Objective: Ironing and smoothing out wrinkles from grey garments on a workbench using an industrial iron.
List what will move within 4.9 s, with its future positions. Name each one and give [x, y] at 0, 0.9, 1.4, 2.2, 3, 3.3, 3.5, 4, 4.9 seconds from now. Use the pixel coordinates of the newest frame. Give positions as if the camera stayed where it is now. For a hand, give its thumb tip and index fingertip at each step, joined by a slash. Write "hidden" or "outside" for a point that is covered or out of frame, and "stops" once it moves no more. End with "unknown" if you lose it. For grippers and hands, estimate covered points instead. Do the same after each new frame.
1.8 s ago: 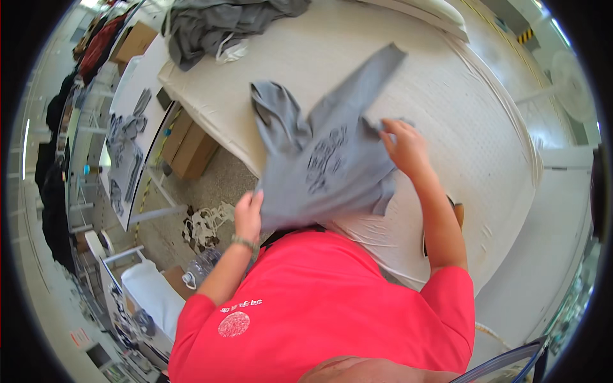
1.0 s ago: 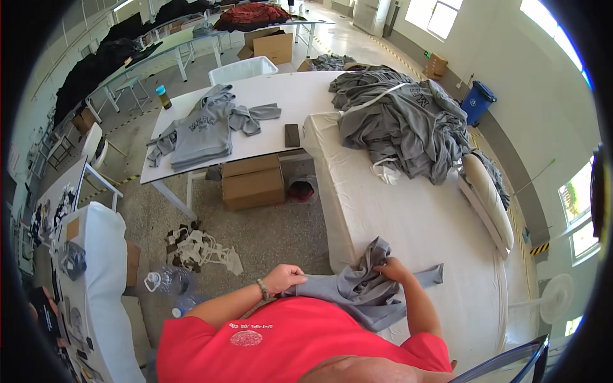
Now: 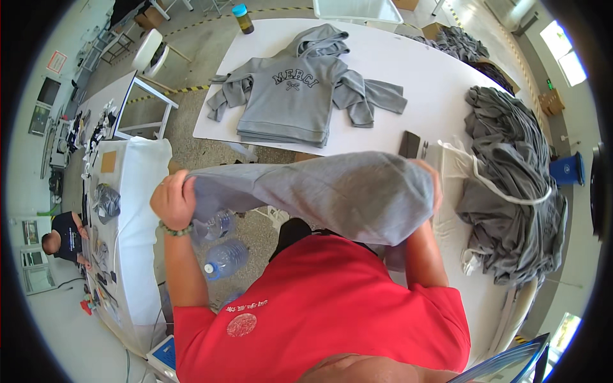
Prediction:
grey MERCI hoodie: [321, 191] [294, 97] [292, 92] [298, 79] [306, 83] stops
grey MERCI hoodie: hidden hidden hidden hidden hidden hidden hidden [548, 243] [526, 345]
left hand: [189, 175]/[182, 171] [258, 129]/[251, 124] [258, 109]/[257, 94] [309, 49]/[314, 35] [305, 148]/[317, 131] [297, 149]/[304, 134] [316, 158]/[320, 144] [438, 244]/[446, 238] unknown
right hand: [396, 172]/[399, 165] [328, 136]/[338, 138] [324, 150]/[336, 137] [308, 162]/[315, 142] [310, 168]/[324, 154] [335, 228]/[344, 228] [334, 288]/[337, 289] [266, 303]/[264, 301] [377, 362]/[379, 362]

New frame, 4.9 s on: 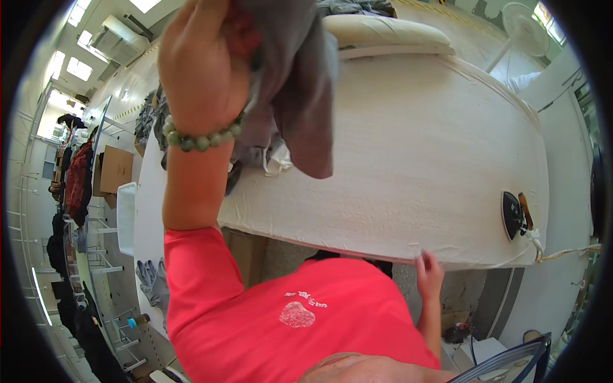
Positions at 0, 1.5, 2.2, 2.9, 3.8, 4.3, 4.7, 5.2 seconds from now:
grey MERCI hoodie: [292, 77] [478, 216] [487, 262] [503, 276] [411, 159] [411, 193] [411, 197] [407, 199]
left hand: outside [448, 183]/[449, 183] [452, 220]/[464, 217] [468, 238]/[479, 225] [401, 187]/[404, 185] [434, 227]/[441, 217] [442, 202]/[442, 184] [452, 239]/[457, 218]
right hand: [419, 259]/[423, 253] [522, 246]/[533, 249] [552, 248]/[557, 242] [564, 261]/[567, 260] [487, 161]/[487, 162] [478, 201]/[479, 196] [465, 206]/[469, 193] [460, 227]/[464, 205]

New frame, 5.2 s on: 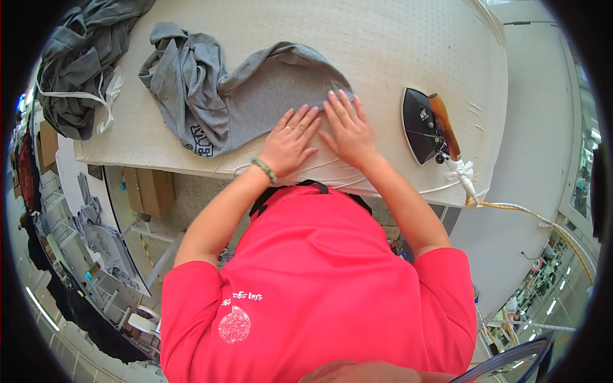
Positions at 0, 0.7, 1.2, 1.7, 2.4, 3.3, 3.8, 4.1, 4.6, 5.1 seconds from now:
grey MERCI hoodie: [222, 98] [222, 97] [227, 101] [227, 101] [227, 101] [219, 107] [222, 111] [227, 97] stops
black iron with wooden handle: [426, 124] [426, 124] [426, 124] [411, 144] [243, 141] [296, 70] [305, 63] [404, 134] [405, 129] [272, 129]
left hand: [309, 147]/[314, 117] [292, 139]/[289, 116] [295, 143]/[284, 114] [319, 147]/[318, 118] [214, 163]/[207, 147] [233, 67]/[227, 70] [229, 68]/[227, 70] [264, 75]/[274, 58] [293, 146]/[302, 124] [203, 161]/[202, 153]
right hand: [321, 130]/[323, 99] [317, 121]/[316, 102] [379, 123]/[384, 95] [422, 134]/[429, 132] [260, 153]/[267, 142] [308, 84]/[327, 75] [322, 65]/[341, 67] [418, 129]/[426, 136] [416, 121]/[424, 127] [268, 150]/[277, 140]

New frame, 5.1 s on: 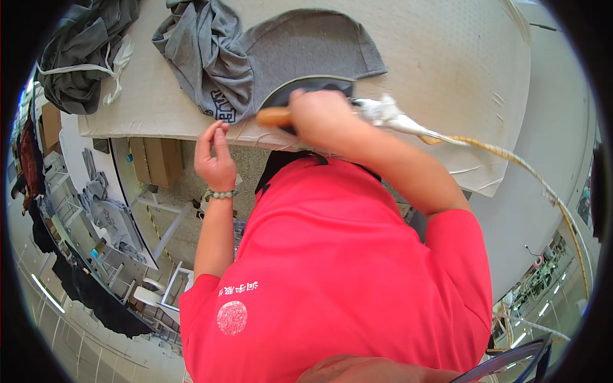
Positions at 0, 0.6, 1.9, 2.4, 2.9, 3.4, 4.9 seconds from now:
grey MERCI hoodie: [249, 62] [251, 57] [201, 72] outside [161, 99] outside [260, 32]
black iron with wooden handle: [302, 98] [436, 117] [297, 53] [454, 90] [461, 97] stops
left hand: [223, 129]/[222, 120] [360, 74]/[370, 56] [148, 156]/[139, 138] unknown
right hand: [295, 119]/[304, 109] [445, 110]/[451, 111] [309, 35]/[311, 25] [463, 77]/[472, 61] [329, 70]/[326, 51] [558, 82]/[547, 66] [410, 116]/[419, 105]

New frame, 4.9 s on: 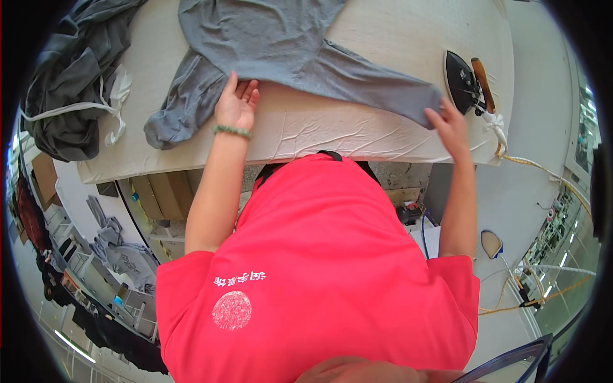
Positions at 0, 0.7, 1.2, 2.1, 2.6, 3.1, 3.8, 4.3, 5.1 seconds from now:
grey MERCI hoodie: [268, 46] [246, 68] [241, 63] [241, 63] [241, 63] [240, 66] [242, 64] [246, 64] [255, 75]
black iron with wooden handle: [466, 84] [466, 84] [466, 84] [466, 84] [466, 84] [466, 84] [466, 84] [466, 84] [451, 86]
left hand: [233, 76]/[237, 75] [217, 118]/[212, 116] [309, 122]/[318, 105] [344, 97]/[353, 76] [401, 112]/[409, 100] [394, 103]/[400, 90] [407, 108]/[416, 96] [408, 108]/[420, 96] [416, 112]/[422, 85]
right hand: [428, 110]/[433, 98] [441, 107]/[437, 87] [380, 125]/[384, 103] [399, 107]/[407, 87] [416, 113]/[425, 100] [411, 103]/[411, 92] [412, 107]/[412, 90] [418, 109]/[420, 100] [462, 83]/[461, 76]

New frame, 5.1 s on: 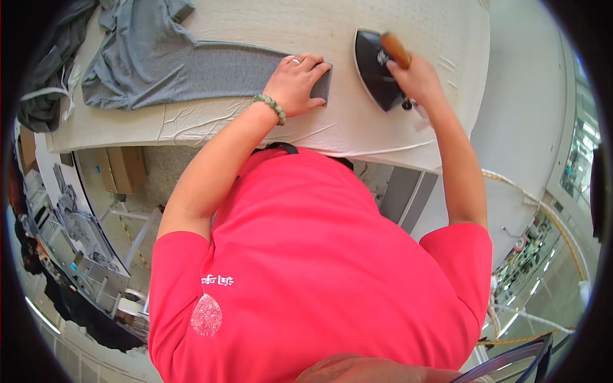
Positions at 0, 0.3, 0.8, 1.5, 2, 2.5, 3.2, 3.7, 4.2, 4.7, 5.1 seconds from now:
grey MERCI hoodie: [153, 56] [153, 56] [153, 56] [153, 56] [169, 57] [165, 47] [220, 102] [188, 102] [79, 94] [153, 80] [151, 80]
black iron with wooden handle: [383, 69] [367, 94] [353, 80] [232, 41] [205, 92] [403, 72] [404, 59] stops
left hand: [322, 95]/[330, 62] [322, 96]/[331, 64] [305, 82]/[312, 64] [216, 108]/[209, 89] [127, 109]/[131, 107] [118, 73]/[121, 68] [114, 141]/[115, 130] [74, 133]/[80, 123] unknown
right hand: [392, 62]/[398, 56] [377, 99]/[378, 75] [353, 82]/[362, 69] [223, 39]/[241, 25] [203, 100]/[214, 85] [409, 64]/[420, 62] [301, 40]/[293, 54] [326, 94]/[331, 84] [344, 80]/[343, 77] [296, 83]/[306, 80] [285, 84]/[298, 79]

